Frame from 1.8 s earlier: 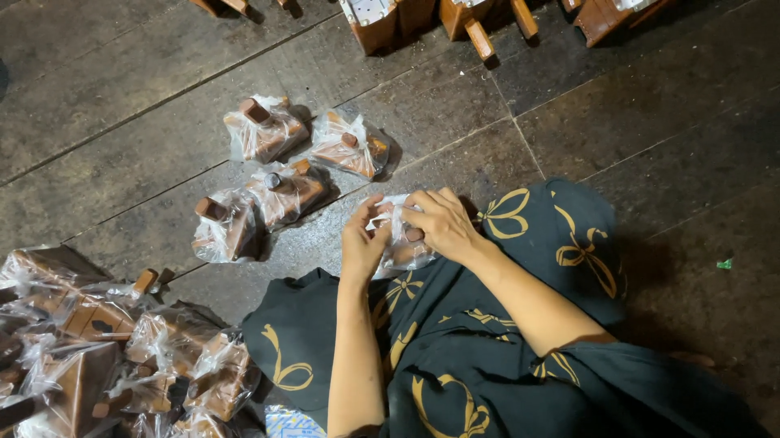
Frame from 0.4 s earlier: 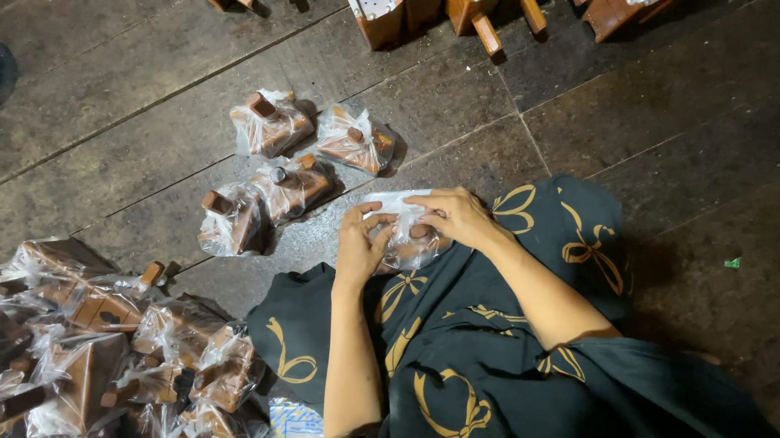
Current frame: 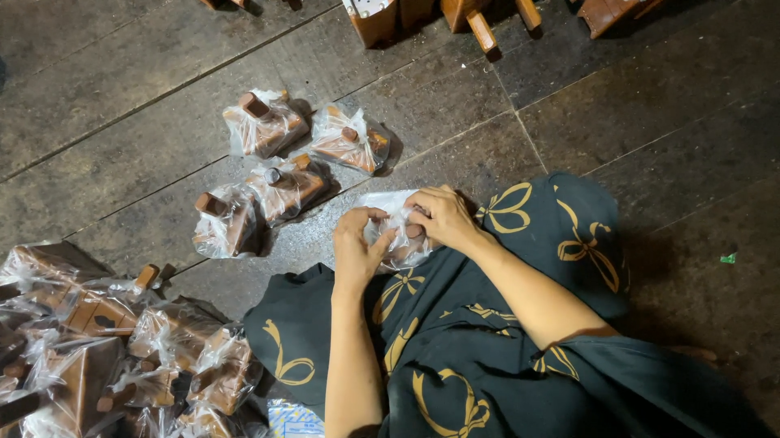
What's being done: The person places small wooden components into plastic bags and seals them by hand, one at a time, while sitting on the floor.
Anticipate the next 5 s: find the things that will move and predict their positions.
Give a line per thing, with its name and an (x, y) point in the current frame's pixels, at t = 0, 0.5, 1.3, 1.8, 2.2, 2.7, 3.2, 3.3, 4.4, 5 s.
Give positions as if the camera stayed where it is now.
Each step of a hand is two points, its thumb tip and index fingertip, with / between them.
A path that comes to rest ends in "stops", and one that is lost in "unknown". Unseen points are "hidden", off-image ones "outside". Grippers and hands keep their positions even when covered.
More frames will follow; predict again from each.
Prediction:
left hand: (396, 233)/(387, 219) (381, 218)/(381, 219) (397, 216)/(390, 211) (360, 220)/(362, 220) (350, 233)/(353, 234) (370, 219)/(374, 218) (393, 217)/(383, 190) (396, 216)/(386, 186) (388, 224)/(384, 195) (391, 224)/(384, 194)
right hand: (406, 214)/(406, 210) (409, 206)/(399, 198) (408, 213)/(408, 210) (420, 210)/(415, 208) (445, 222)/(442, 222) (406, 205)/(408, 199) (395, 218)/(394, 205) (395, 221)/(392, 208) (399, 228)/(404, 216) (401, 227)/(405, 218)

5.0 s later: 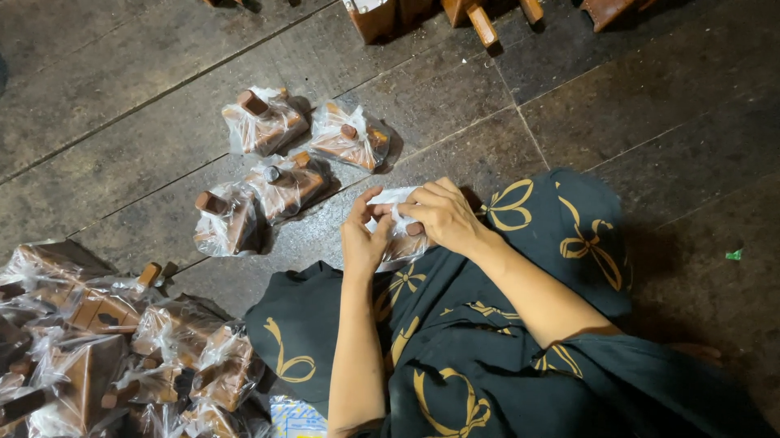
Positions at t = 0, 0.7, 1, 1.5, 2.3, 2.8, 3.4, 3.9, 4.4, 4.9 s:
wooden block with peg in a clear bag: (406, 237) (407, 233) (418, 229) (323, 219) (314, 225) stops
single clear plastic bag: hidden hidden hidden hidden hidden hidden (411, 222) (415, 224) (429, 222) (452, 214)
stack of flat whitish plastic bags: (392, 197) (392, 197) (392, 197) (392, 197) (382, 233) (412, 239) (402, 229) stops
left hand: (389, 222)/(382, 192) (373, 232)/(376, 208) (411, 237)/(408, 225) (317, 230)/(315, 224) (385, 235)/(363, 218) (429, 272)/(421, 253) (404, 237)/(399, 225) (408, 244)/(406, 228) (408, 243)/(397, 209) (412, 248)/(374, 210)
right hand: (399, 225)/(403, 215) (437, 200)/(423, 186) (435, 200)/(424, 183) (425, 205)/(423, 181) (410, 223)/(415, 218) (429, 209)/(436, 191) (421, 212)/(426, 198) (421, 203)/(429, 207) (450, 190)/(446, 192) (516, 174)/(514, 164)

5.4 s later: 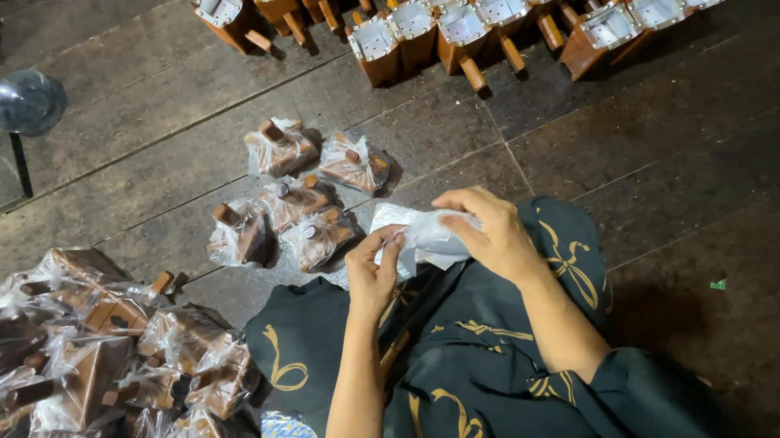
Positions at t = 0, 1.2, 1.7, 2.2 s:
left hand: (399, 235)/(406, 230) (447, 265)/(439, 243) (303, 275)/(367, 242) (360, 244)/(346, 235)
right hand: (440, 215)/(435, 204) (417, 240)/(402, 239) (493, 177)/(494, 176) (476, 188)/(477, 191)

